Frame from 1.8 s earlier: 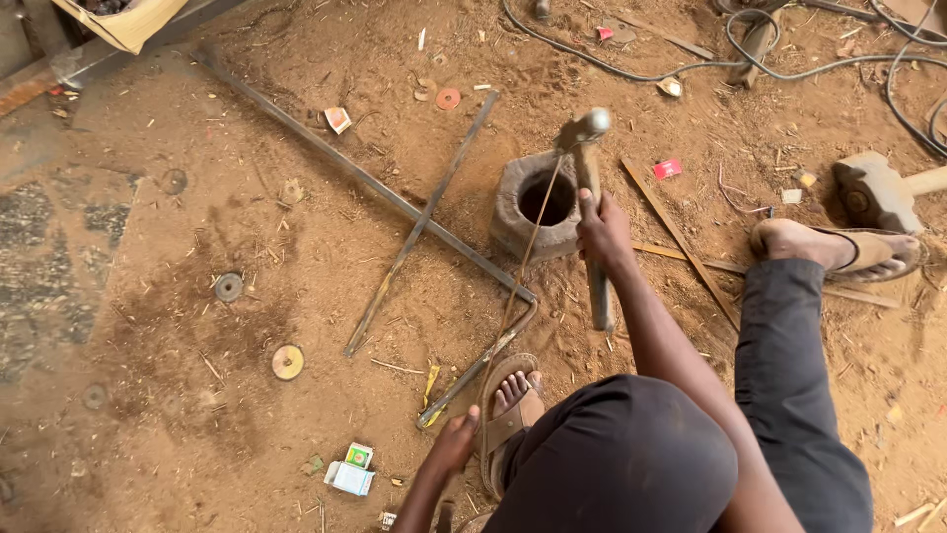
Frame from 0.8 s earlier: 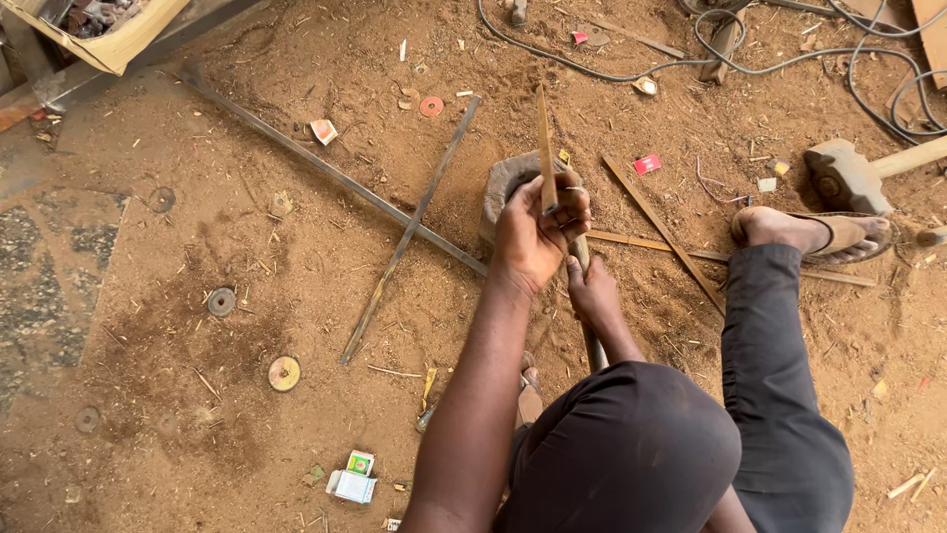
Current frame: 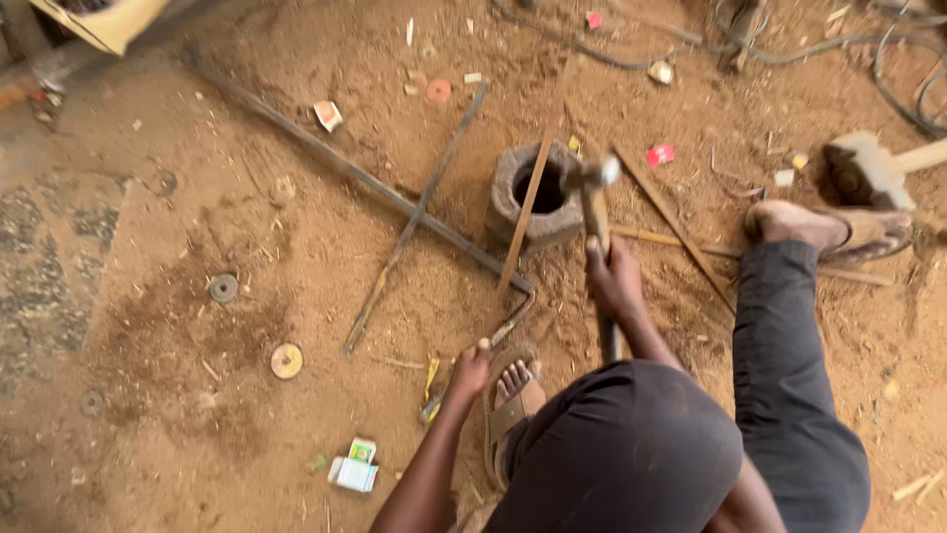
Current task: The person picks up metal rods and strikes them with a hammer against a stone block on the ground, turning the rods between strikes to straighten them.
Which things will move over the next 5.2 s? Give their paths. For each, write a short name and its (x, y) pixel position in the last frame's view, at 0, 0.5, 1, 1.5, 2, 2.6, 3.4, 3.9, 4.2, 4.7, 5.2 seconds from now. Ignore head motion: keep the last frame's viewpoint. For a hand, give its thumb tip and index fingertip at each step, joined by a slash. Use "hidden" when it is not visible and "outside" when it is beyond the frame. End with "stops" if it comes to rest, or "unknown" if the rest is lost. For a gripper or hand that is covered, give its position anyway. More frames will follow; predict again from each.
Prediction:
ball-peen hammer with wooden handle: (596, 231) (582, 177) (601, 230) (602, 248) (601, 250) (596, 251) (604, 239) (583, 191) (597, 166) (566, 200) (596, 238)
rusty flat metal rod: (533, 195) (503, 288) (523, 229) (558, 145) (569, 129) (570, 139) (552, 144) (549, 153) (545, 154) (542, 161) (544, 153)
left hand: (486, 343)/(489, 358) (446, 430)/(446, 449) (479, 371)/(484, 366) (547, 175)/(567, 199) (554, 147)/(581, 173) (548, 152)/(568, 180) (532, 273)/(540, 297) (532, 267)/(542, 289) (524, 272)/(538, 294) (521, 270)/(537, 293) (532, 256)/(545, 271)
right hand: (594, 244)/(593, 251) (573, 178)/(576, 192) (594, 224)/(593, 247) (588, 264)/(595, 272) (587, 261)/(595, 270) (591, 260)/(600, 270) (599, 253)/(598, 262) (577, 198)/(581, 212) (591, 186)/(587, 190) (560, 210)/(564, 210) (594, 251)/(599, 249)

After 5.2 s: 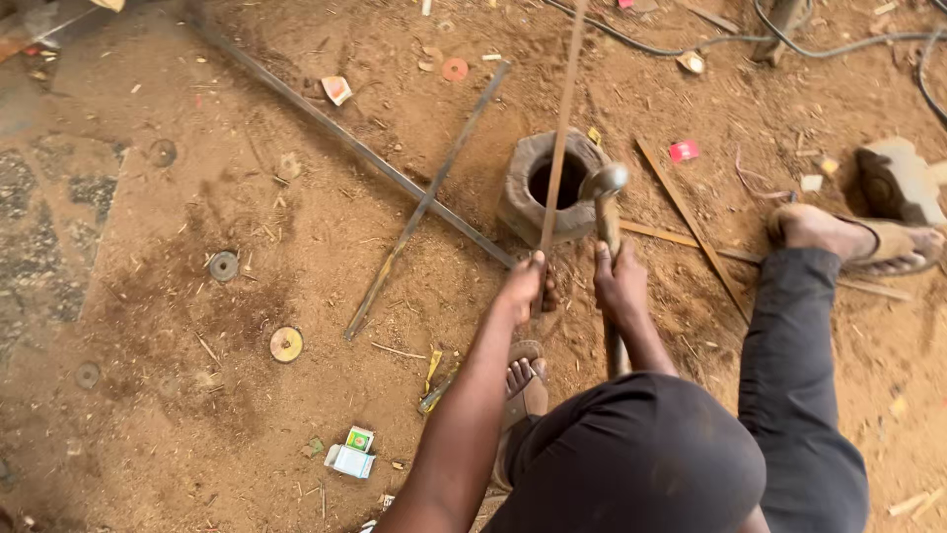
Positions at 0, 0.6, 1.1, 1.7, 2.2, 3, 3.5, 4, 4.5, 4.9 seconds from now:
ball-peen hammer with wooden handle: (608, 240) (618, 247) (613, 250) (614, 211) (601, 180) (607, 236) (620, 247) (620, 246) (645, 344) (663, 360)
rusty flat metal rod: (561, 148) (590, 114) (570, 146) (562, 133) (553, 147) (541, 144) (568, 109) (575, 117) (550, 181) (552, 234)
left hand: (541, 254)/(553, 270) (585, 133)/(604, 157) (560, 244)/(569, 258) (541, 242)/(548, 263) (531, 242)/(543, 268) (531, 242)/(538, 263) (555, 132)/(577, 154) (566, 135)/(586, 160) (572, 272)/(560, 277) (515, 125)/(526, 107)
right hand: (605, 253)/(610, 251) (609, 255)/(616, 271) (606, 255)/(613, 269) (608, 228)/(606, 241) (597, 190)/(594, 208) (599, 242)/(604, 250) (614, 251)/(621, 263) (614, 252)/(619, 266) (642, 346)/(646, 356) (653, 348)/(653, 366)

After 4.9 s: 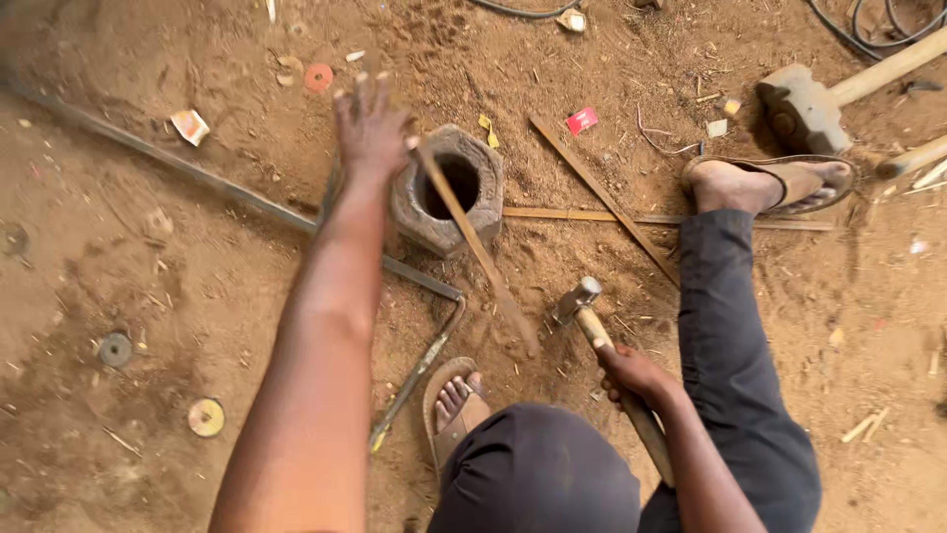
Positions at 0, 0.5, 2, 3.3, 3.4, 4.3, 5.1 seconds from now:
ball-peen hammer with wooden handle: (610, 358) (605, 355) (572, 346) (498, 196) (520, 211) (550, 336) (554, 327)
rusty flat metal rod: (473, 244) (406, 192) (480, 170) (432, 289) (416, 277) (293, 217) (293, 217)
rusty flat metal rod: (605, 200) (605, 200) (605, 200) (605, 200) (605, 200) (605, 200) (570, 232)
left hand: (406, 132)/(417, 108) (324, 284)/(317, 286) (469, 184)/(498, 211) (389, 442)/(394, 467) (385, 432)/(388, 457) (567, 181)/(580, 170) (533, 215)/(521, 200)
right hand: (597, 348)/(601, 365) (601, 350)/(605, 371) (733, 188)/(726, 197) (487, 197)/(491, 202) (510, 215)/(517, 231) (547, 351)/(560, 354) (551, 349)/(557, 356)

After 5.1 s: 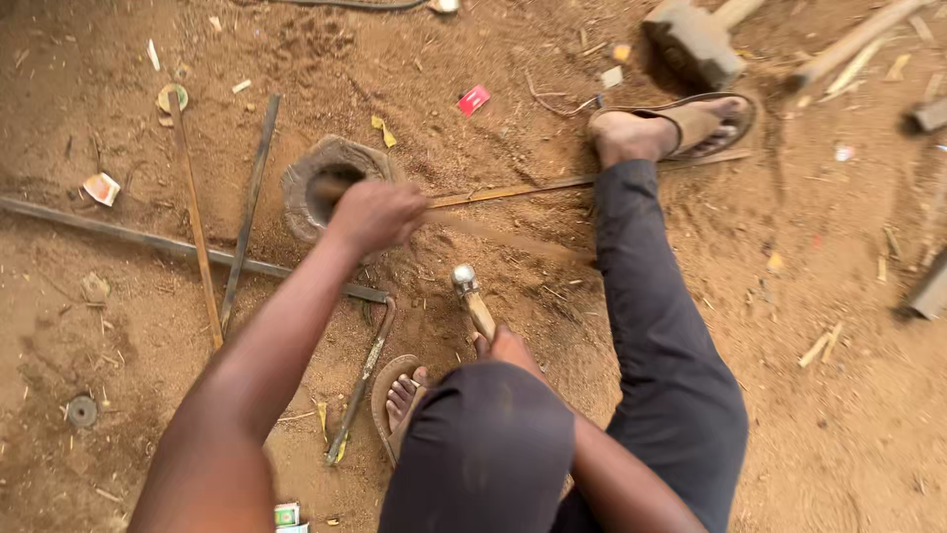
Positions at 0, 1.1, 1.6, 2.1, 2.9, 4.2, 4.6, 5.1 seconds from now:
ball-peen hammer with wooden handle: (482, 318) (385, 200) (379, 181) (382, 182) (368, 132) (439, 244) (442, 238) (448, 245)
rusty flat metal rod: (466, 225) (365, 306) (377, 308) (369, 308) (356, 310) (336, 238) (317, 224) (298, 206)
left hand: (430, 215)/(416, 202) (350, 453)/(361, 475) (359, 454)/(370, 476) (357, 457)/(372, 477) (343, 462)/(356, 483) (354, 363)/(375, 365) (323, 228)/(357, 238) (302, 209)/(331, 213)
right hand: (481, 341)/(491, 346) (384, 235)/(389, 216) (365, 179)/(386, 205) (368, 178)/(384, 196) (360, 133)/(369, 151) (434, 259)/(454, 269) (437, 259)/(460, 258) (435, 252)/(459, 245)

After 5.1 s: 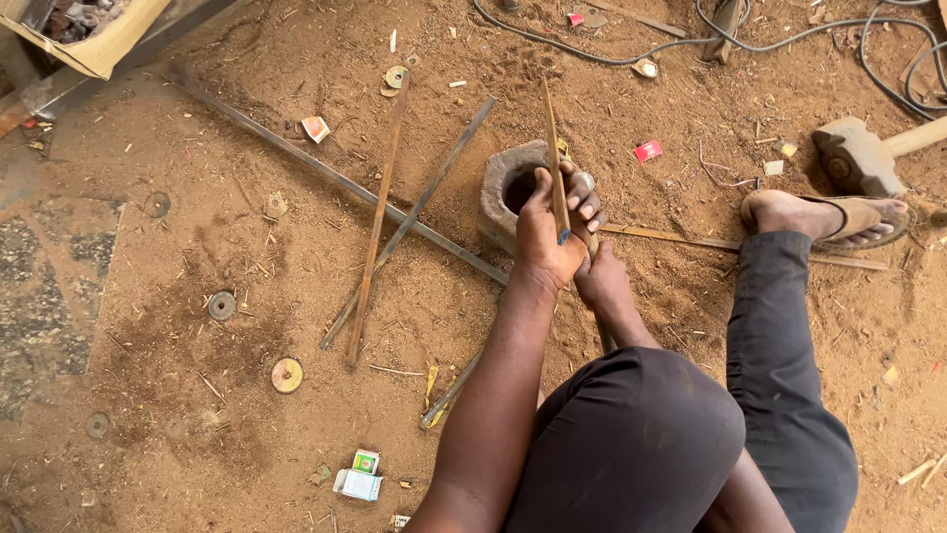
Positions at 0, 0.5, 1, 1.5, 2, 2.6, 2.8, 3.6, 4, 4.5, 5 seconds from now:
ball-peen hammer with wooden handle: (593, 249) (591, 244) (591, 244) (588, 245) (588, 244) (580, 234) (572, 199) (553, 218) (582, 244) (584, 251) (586, 207)
rusty flat metal rod: (555, 160) (561, 158) (563, 153) (564, 141) (559, 145) (531, 153) (526, 158) (527, 144) (525, 179) (539, 172) (522, 218)
left hand: (539, 169)/(568, 174) (542, 157)/(570, 190) (559, 163)/(581, 176) (551, 156)/(579, 159) (546, 158)/(574, 164) (500, 284)/(512, 296) (503, 284)/(515, 299) (508, 274)/(520, 286) (523, 224)/(536, 237) (542, 193)/(554, 208) (484, 351)/(485, 362)
right hand: (583, 251)/(600, 252) (581, 249)/(599, 252) (580, 247)/(597, 251) (584, 246)/(600, 250) (580, 251)/(595, 254) (570, 248)/(577, 256) (564, 213)/(572, 221) (546, 231)/(550, 239) (574, 257)/(586, 270) (574, 261)/(585, 274) (580, 221)/(580, 229)

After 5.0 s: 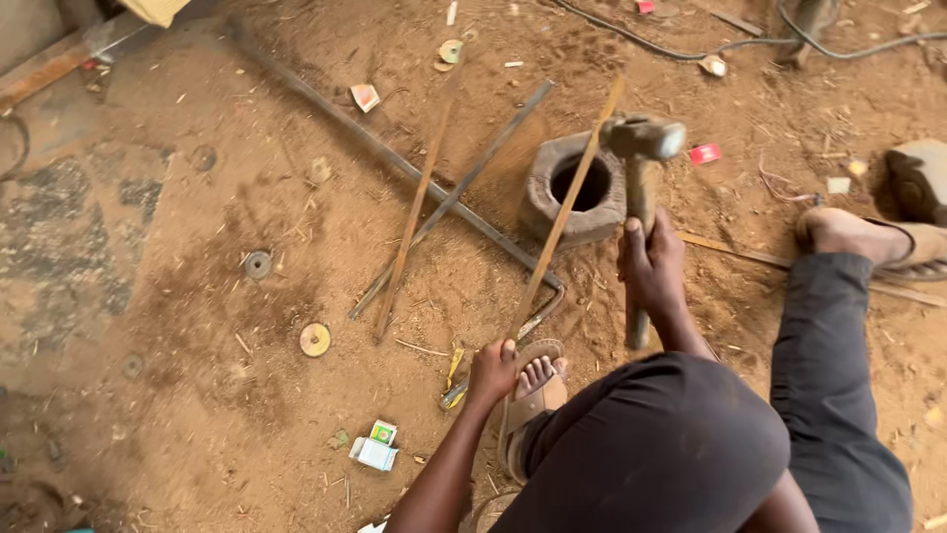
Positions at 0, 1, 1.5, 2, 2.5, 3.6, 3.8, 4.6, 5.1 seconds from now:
ball-peen hammer with wooden handle: (641, 207) (611, 200) (614, 213) (630, 239) (632, 246) (606, 189) (624, 191) (628, 251) (629, 242)
rusty flat metal rod: (565, 210) (555, 221) (559, 218) (599, 215) (603, 176) (564, 210) (578, 171) (610, 153) (589, 195)
left hand: (510, 341)/(510, 353) (508, 316)/(496, 304) (511, 313)/(504, 308) (581, 249)/(610, 269) (585, 193)/(620, 200) (536, 305)/(548, 321) (541, 304)/(546, 327) (602, 176)/(626, 182) (581, 249)/(592, 260)
right hand: (633, 222)/(630, 229) (603, 212)/(607, 216) (605, 224)/(606, 230) (620, 262)/(629, 266) (619, 256)/(632, 265) (608, 193)/(614, 193) (615, 197)/(608, 210) (624, 248)/(631, 259) (621, 252)/(625, 261)

